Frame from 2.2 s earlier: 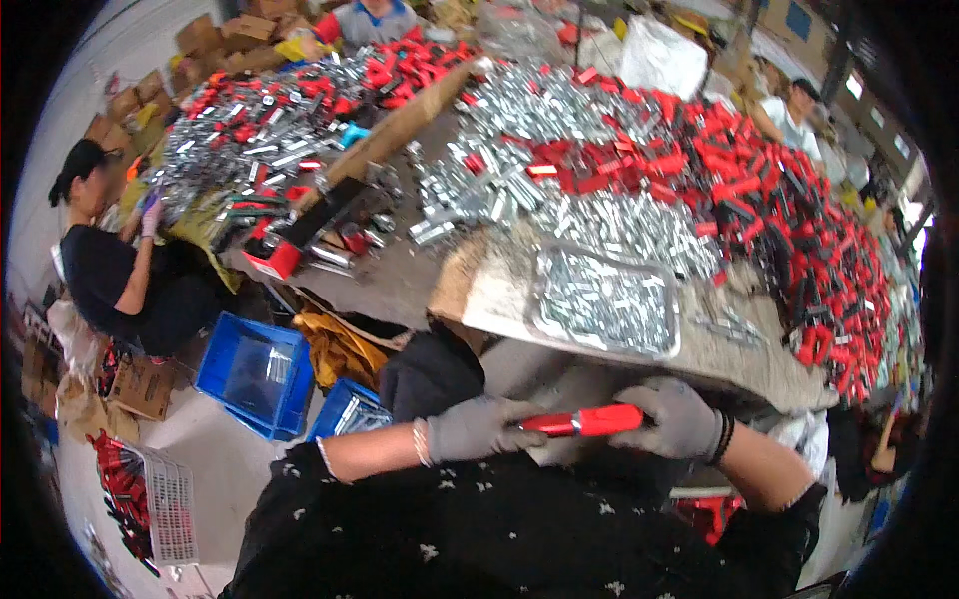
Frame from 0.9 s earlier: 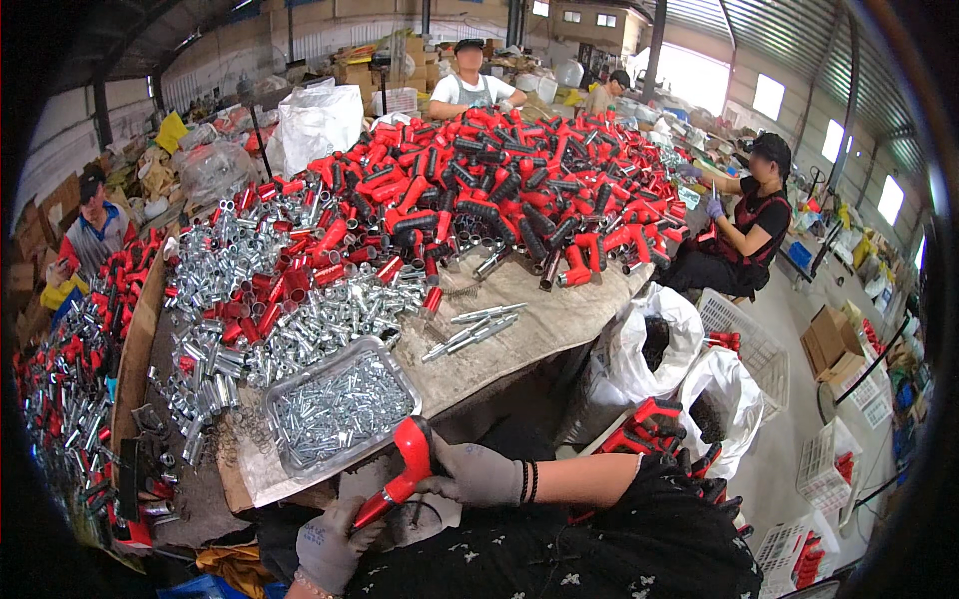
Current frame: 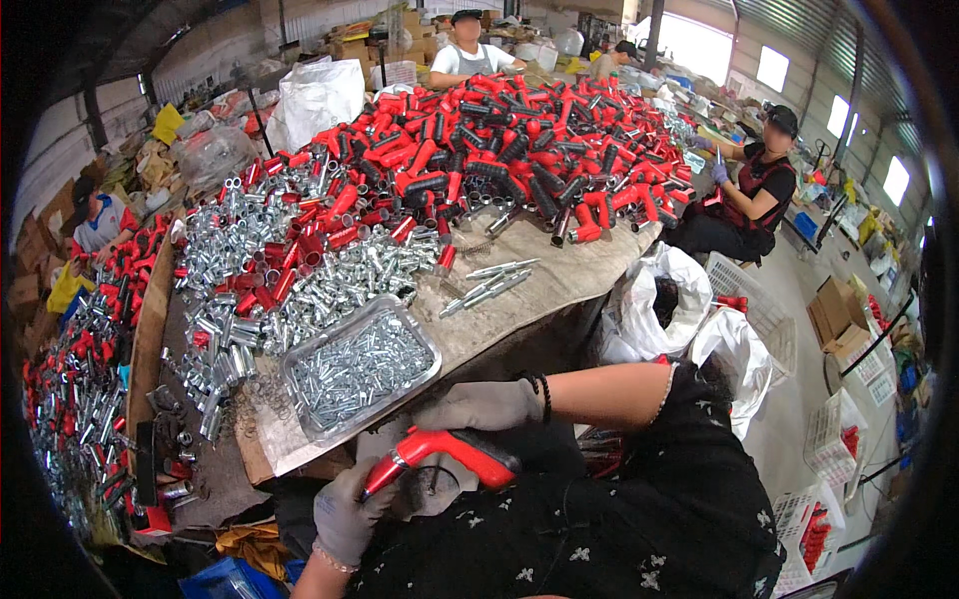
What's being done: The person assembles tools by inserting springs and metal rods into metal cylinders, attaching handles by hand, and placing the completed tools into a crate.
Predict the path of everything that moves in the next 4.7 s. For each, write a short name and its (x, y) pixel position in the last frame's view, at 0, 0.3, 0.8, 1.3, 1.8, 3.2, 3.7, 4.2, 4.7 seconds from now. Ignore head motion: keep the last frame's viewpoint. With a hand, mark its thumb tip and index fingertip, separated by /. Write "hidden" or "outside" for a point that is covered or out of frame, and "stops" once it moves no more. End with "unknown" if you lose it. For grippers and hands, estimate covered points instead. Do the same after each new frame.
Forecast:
red and black handled tool: (420, 448) (407, 461) (420, 461) (423, 462) (414, 434) (417, 452) (435, 485) (424, 502) (427, 499)
left hand: (398, 489)/(374, 462) (391, 497)/(384, 480) (404, 504)/(402, 485) (401, 497)/(411, 494) (396, 487)/(375, 465) (391, 490)/(375, 455) (397, 529)/(407, 517) (396, 523)/(399, 495) (392, 536)/(402, 519)
right hand: (421, 419)/(436, 444) (445, 457)/(406, 428) (463, 454)/(417, 435) (468, 456)/(416, 438) (426, 436)/(428, 376) (442, 469)/(430, 459) (451, 476)/(446, 461) (449, 478)/(436, 470) (449, 476)/(442, 473)

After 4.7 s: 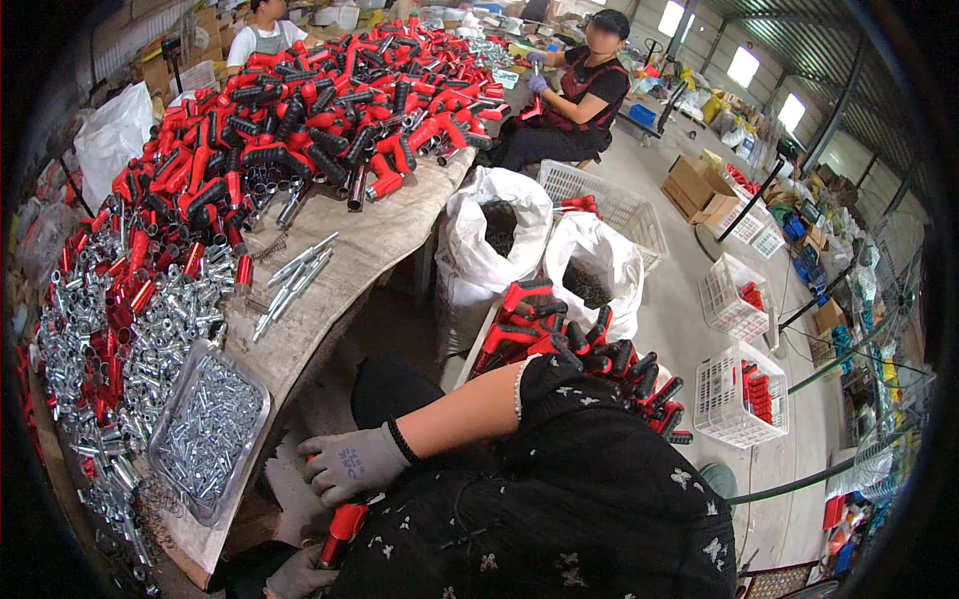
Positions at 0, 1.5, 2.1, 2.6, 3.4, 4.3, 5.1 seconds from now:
red and black handled tool: (346, 524) (338, 515) (351, 514) (274, 563) outside outside outside
left hand: (338, 576)/(339, 552) (339, 549)/(318, 523) (357, 544)/(344, 523) (309, 572)/(290, 555) (233, 585)/(233, 558) (250, 594)/(241, 570) (198, 590)/(190, 558)
right hand: (347, 501)/(338, 501) (355, 508)/(329, 489) (370, 508)/(324, 486) (196, 457)/(193, 459) (241, 545)/(220, 533) (208, 235)/(222, 222) (238, 275)/(231, 260)

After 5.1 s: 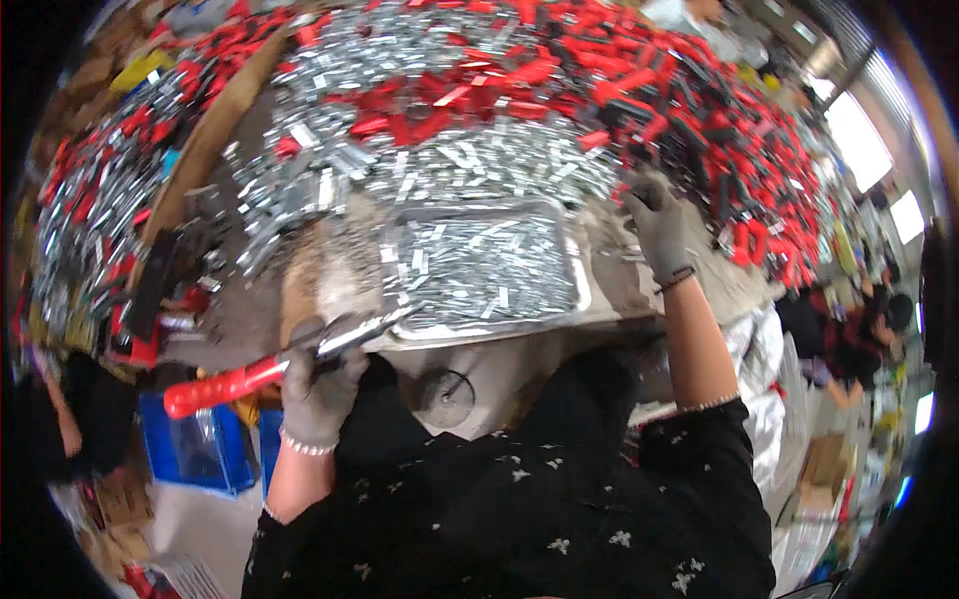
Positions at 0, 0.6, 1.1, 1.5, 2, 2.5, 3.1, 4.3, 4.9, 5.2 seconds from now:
red and black handled tool: (270, 370) (243, 352) (249, 351) (232, 359) (231, 350) (305, 408) (357, 441) (341, 433) (343, 444) (340, 434)
silver metal sleeve: hidden hidden hidden hidden hidden (420, 390) (465, 424) (454, 416) (453, 418) (446, 412)
left hand: (290, 355)/(314, 320) (280, 345)/(309, 309) (293, 346)/(315, 308) (271, 337)/(294, 301) (265, 323)/(286, 290) (368, 396)/(383, 372) (408, 429)/(420, 398) (387, 427)/(404, 400) (436, 444)/(434, 422) (422, 438)/(420, 395)
right hand: (623, 195)/(624, 178) (279, 193)/(266, 178) (263, 217)/(262, 208) (264, 208)/(252, 178) (251, 207)/(246, 173) (451, 422)/(448, 379) (495, 442)/(498, 405) (728, 245)/(722, 234) (664, 275)/(656, 262) (673, 289)/(670, 274)

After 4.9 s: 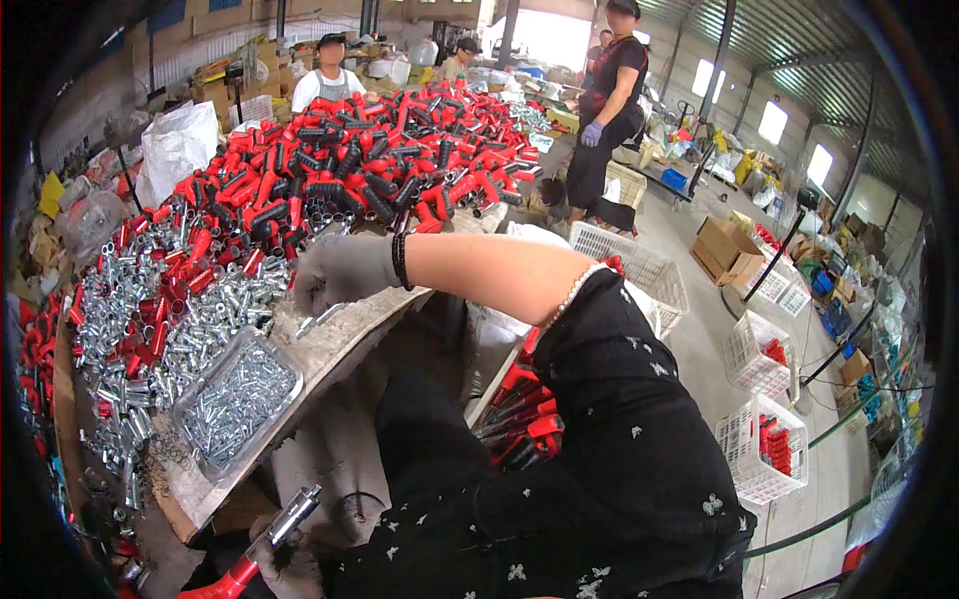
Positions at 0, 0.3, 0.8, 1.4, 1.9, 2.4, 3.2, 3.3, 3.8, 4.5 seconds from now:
red and black handled tool: (241, 572) (244, 571) (254, 568) (248, 571) (247, 572) (240, 574) (337, 496) (343, 487) (351, 465) (347, 473)
silver metal sleeve: (292, 514) (294, 515) (307, 523) (294, 523) (296, 525) (300, 528) (327, 506) (329, 504) (341, 493) (338, 499)
left hand: (301, 539)/(280, 524) (293, 542)/(271, 515) (292, 546)/(281, 520) (282, 546)/(273, 524) (303, 550)/(278, 524) (272, 543)/(279, 526) (327, 519)/(308, 513) (333, 519)/(314, 514) (263, 492)/(267, 485) (267, 484)/(270, 479)
right hand: (321, 311)/(310, 308) (323, 315)/(316, 308) (336, 503)/(314, 491) (325, 525)/(292, 501) (326, 521)/(290, 491) (330, 527)/(313, 507) (359, 510)/(341, 477) (354, 495)/(347, 469) (355, 452)/(362, 447) (352, 467)/(357, 461)

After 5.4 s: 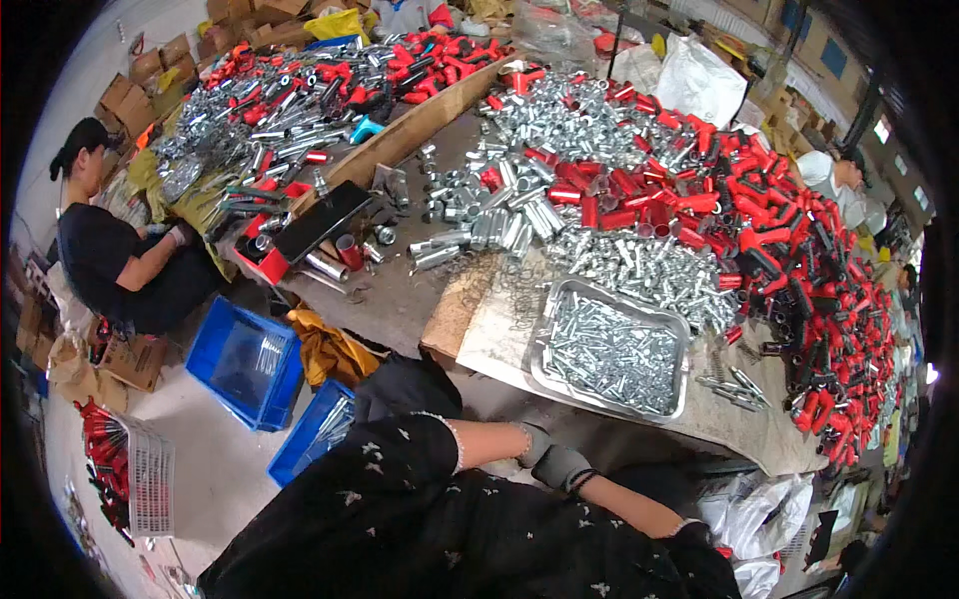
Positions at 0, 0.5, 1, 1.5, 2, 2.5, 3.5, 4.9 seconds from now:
red and black handled tool: hidden hidden (576, 504) outside (646, 579) (639, 571) hidden hidden
silver metal sleeve: hidden hidden (524, 470) outside hidden hidden hidden hidden
thin metal rod: hidden hidden hidden hidden hidden hidden (735, 391) (473, 359)
left hand: (522, 468)/(520, 456) (521, 454)/(524, 449) (495, 476)/(515, 460) (584, 522)/(620, 493) (518, 473)/(538, 445) (493, 451)/(508, 428) (494, 424)/(510, 400) (458, 298)/(476, 290)
right hand: (533, 469)/(537, 465) (539, 464)/(541, 460) (597, 546)/(603, 529) outside (634, 580)/(654, 565) (631, 580)/(650, 562) (742, 413)/(750, 385) (539, 439)/(559, 408)

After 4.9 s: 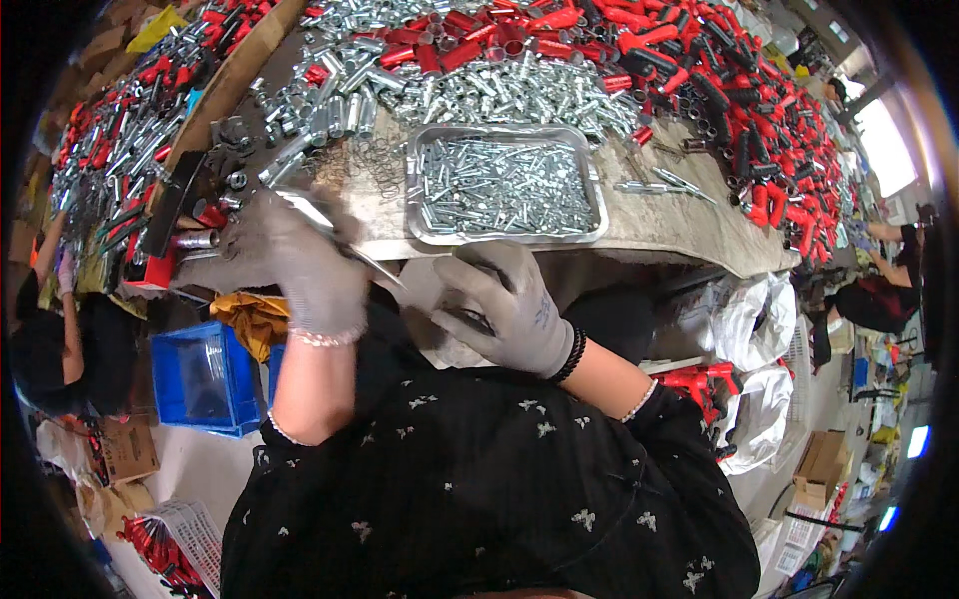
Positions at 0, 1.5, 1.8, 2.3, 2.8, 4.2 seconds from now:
thin metal rod: (367, 262) (400, 329) (401, 354) (403, 355) (405, 357) hidden
silver metal cylinder: (304, 211) (451, 313) (462, 339) (436, 336) (471, 308) hidden
dark chrome tube: (697, 145) (697, 145) (697, 145) (699, 138) (683, 163) (498, 344)
left hand: (295, 206)/(312, 189) (417, 322)/(421, 315) (456, 329)/(458, 312) (414, 356)/(410, 342) (434, 325)/(442, 318) (478, 317)/(464, 300)
right hand: (448, 312)/(445, 269) (543, 324)/(532, 296) (496, 331)/(489, 304) (687, 138)/(687, 123) (715, 199)/(708, 186) (512, 321)/(509, 314)

